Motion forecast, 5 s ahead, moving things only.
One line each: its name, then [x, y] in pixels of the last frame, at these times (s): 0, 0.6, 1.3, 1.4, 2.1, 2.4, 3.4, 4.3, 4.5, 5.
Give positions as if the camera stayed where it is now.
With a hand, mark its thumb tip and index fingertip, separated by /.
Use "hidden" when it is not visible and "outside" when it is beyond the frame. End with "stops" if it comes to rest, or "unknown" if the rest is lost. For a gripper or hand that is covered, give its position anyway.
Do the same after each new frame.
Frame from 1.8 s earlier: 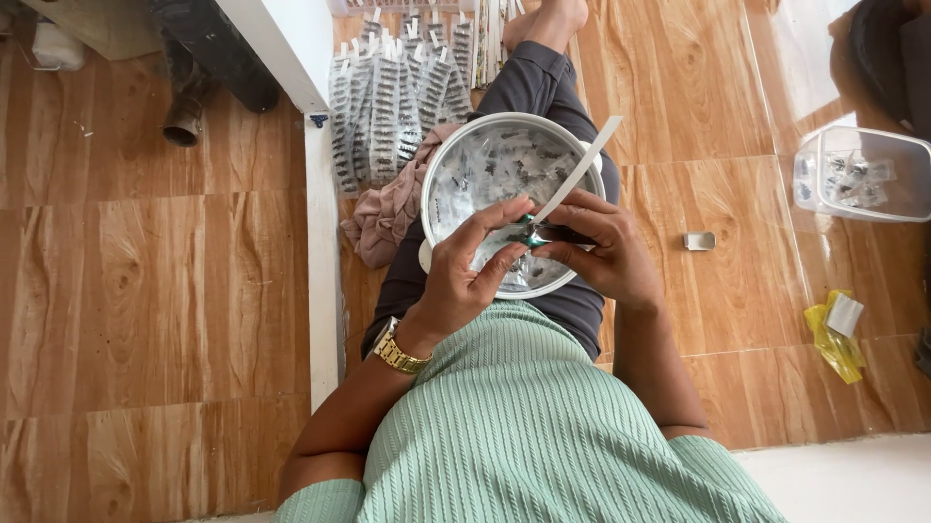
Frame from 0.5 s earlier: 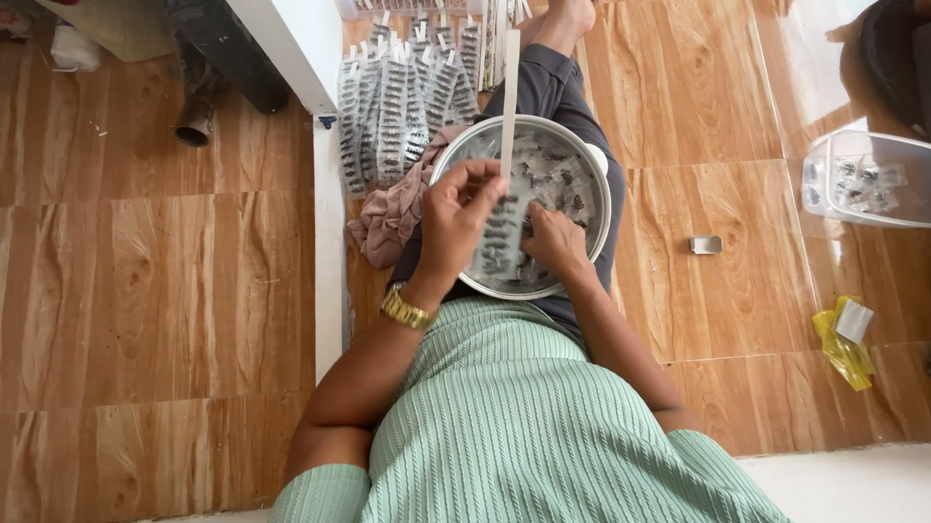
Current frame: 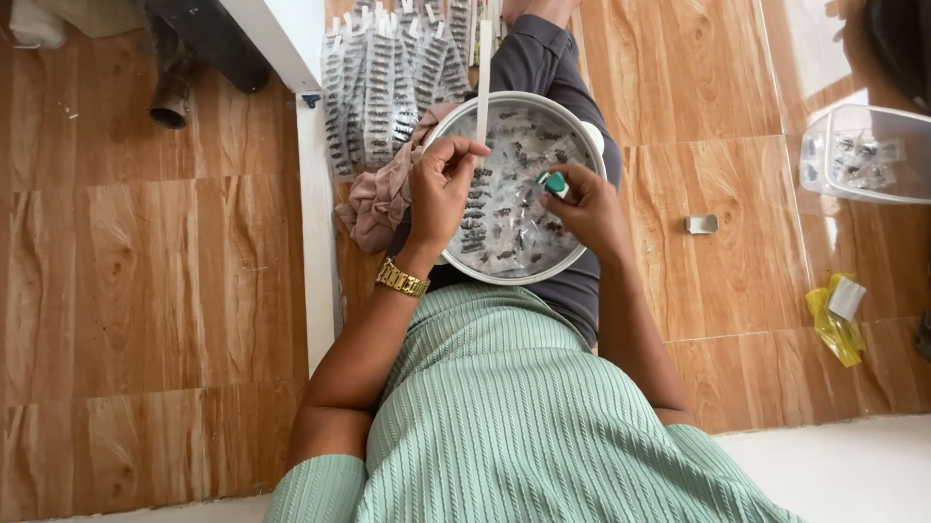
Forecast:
white strip with attached sachets: [480, 151] [525, 166] [534, 176] [532, 175] [541, 185] [547, 183] [546, 179] [547, 186] [545, 185] [532, 192]
small green stapler: [556, 185] [584, 179] [598, 169] [599, 170] [591, 175] [598, 172] [603, 177] [605, 180] [606, 180] [589, 189]
left hand: [472, 154]/[485, 153] [526, 172]/[531, 178] [538, 188]/[521, 151] [532, 185]/[516, 150] [546, 205]/[522, 166] [543, 199]/[541, 195] [545, 199]/[541, 201] [540, 206]/[538, 204] [539, 203]/[536, 199] [531, 202]/[526, 199]
right hand: [540, 205]/[543, 177] [548, 196]/[554, 165] [542, 178]/[561, 180] [542, 178]/[560, 181] [542, 183]/[553, 190] [551, 174]/[560, 187] [546, 174]/[557, 185] [543, 180]/[559, 188] [547, 179]/[557, 187] [605, 191]/[576, 181]

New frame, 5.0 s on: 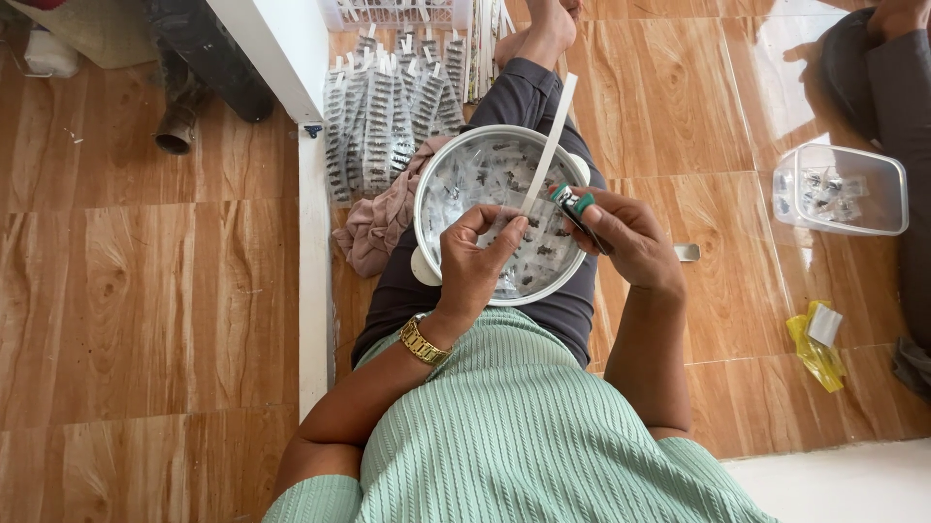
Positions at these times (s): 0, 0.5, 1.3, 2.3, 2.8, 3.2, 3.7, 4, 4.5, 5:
white strip with attached sachets: [525, 212] [535, 218] [545, 213] [523, 195] [457, 192] [415, 193] [461, 200] [464, 204] [480, 199] [505, 198]
small green stapler: [577, 211] [558, 224] [557, 225] [532, 205] [541, 222] [528, 305] [569, 307] [572, 316] [549, 188] [586, 209]
round white bowl of sachets: [502, 215] [502, 215] [502, 215] [502, 215] [502, 215] [487, 215] [517, 221] stops
left hand: [525, 221]/[520, 219] [533, 229]/[525, 227] [536, 240]/[526, 221] [518, 220]/[496, 163] [468, 211]/[454, 184] [421, 191]/[414, 194] [464, 204]/[459, 210] [465, 208]/[459, 216] [475, 204]/[476, 174] [527, 216]/[526, 199]
right hand: [592, 212]/[565, 204] [549, 240]/[547, 210] [545, 244]/[550, 225] [522, 219]/[526, 202] [519, 262]/[527, 234] [536, 299]/[542, 297] [577, 299]/[583, 306] [559, 329]/[558, 309] [536, 202]/[548, 195] [548, 223]/[554, 230]

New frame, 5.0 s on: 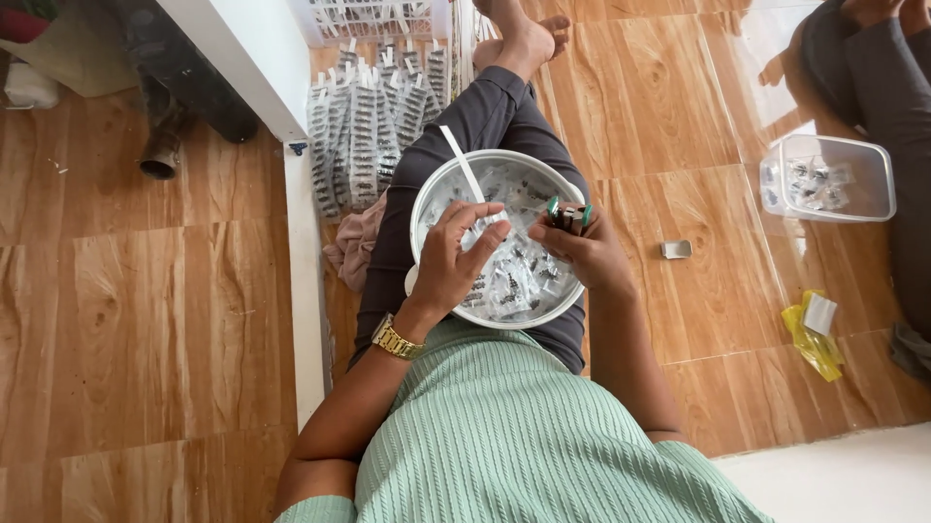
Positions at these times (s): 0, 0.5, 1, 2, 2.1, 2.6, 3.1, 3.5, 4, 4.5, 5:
white strip with attached sachets: [484, 211] [493, 213] [481, 213] [513, 236] [516, 234] [520, 224] [524, 226] [533, 226] [538, 228] stops
small green stapler: [567, 216] [570, 200] [580, 237] [576, 235] [578, 232] [584, 230] [586, 229] [603, 233] [603, 240] [614, 236] [613, 235]
small clear sachet with dark contents: hidden [525, 219] [507, 233] [512, 244] [512, 241] [506, 237] [517, 244] [528, 246] [531, 244] stops
left hand: [507, 228]/[506, 211] [512, 233]/[509, 225] [502, 225]/[498, 223] [511, 251]/[505, 196] [512, 248]/[503, 192] [525, 250]/[507, 212] [526, 246]/[519, 257] [500, 233]/[507, 271] [536, 251]/[536, 253] stops
right hand: [530, 232]/[537, 238] [542, 205]/[533, 197] [519, 248]/[540, 198] [512, 243]/[534, 237] [509, 246]/[528, 241] [521, 231]/[539, 234] [524, 230]/[543, 237] [533, 230]/[555, 236] [528, 237]/[553, 240] [539, 234]/[562, 235] [537, 234]/[560, 237]

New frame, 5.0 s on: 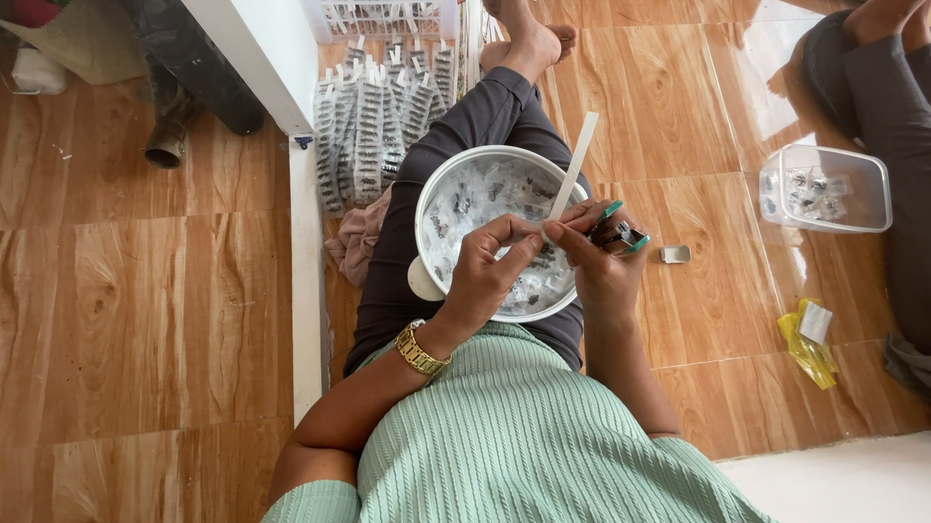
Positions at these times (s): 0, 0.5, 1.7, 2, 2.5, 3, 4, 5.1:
white strip with attached sachets: [551, 221] [559, 218] [537, 218] [544, 220] [557, 226] [561, 229] [552, 250] [465, 188]
small green stapler: [620, 230] [625, 227] [597, 221] [590, 216] [574, 238] [575, 242] [562, 260] [566, 225]
left hand: [544, 236]/[550, 244] [551, 248]/[546, 240] [540, 226]/[533, 230] [547, 231]/[538, 232] [552, 245]/[542, 241] [548, 249]/[540, 243] [550, 275]/[551, 235] [464, 196]/[481, 186]
right hand: [544, 227]/[566, 231] [549, 222]/[572, 227] [612, 214]/[580, 189] [599, 236]/[586, 199] [571, 253]/[568, 219] [560, 264]/[566, 235] [560, 275]/[551, 246] [534, 253]/[540, 233]

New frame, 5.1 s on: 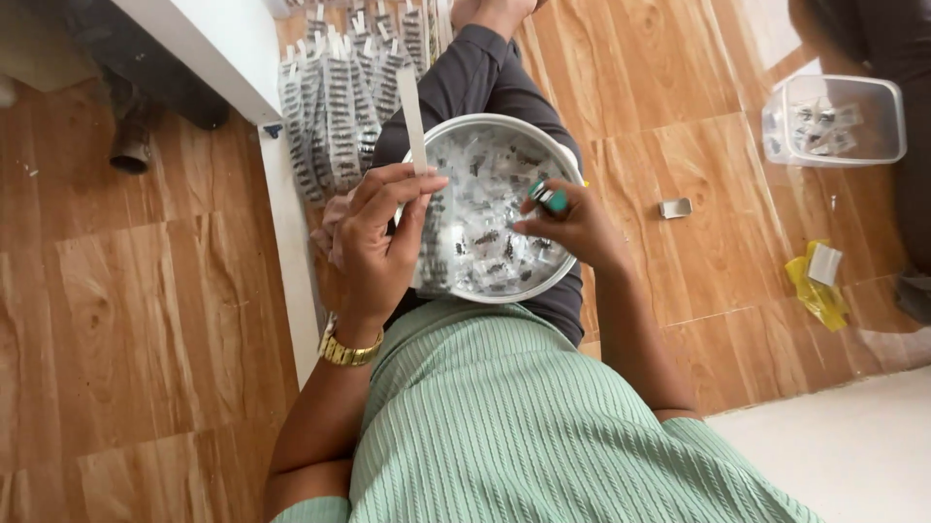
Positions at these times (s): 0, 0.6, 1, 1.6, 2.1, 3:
white strip with attached sachets: [425, 182] [399, 182] [440, 180] [489, 175] [470, 184] [489, 160]
small green stapler: [548, 200] [473, 239] [556, 197] [580, 199] [608, 183] [569, 163]
small clear sachet with dark contents: hidden hidden [510, 208] [520, 176] [535, 201] [488, 174]
left hand: [425, 191]/[441, 178] [403, 190]/[419, 176] [446, 192]/[456, 178] [500, 188]/[502, 188] [472, 202]/[487, 193] [484, 167]/[468, 119]
right hand: [517, 234]/[522, 211] [474, 256]/[477, 242] [519, 194]/[524, 204] [527, 189]/[531, 185] [542, 198]/[546, 192] [502, 164]/[518, 173]

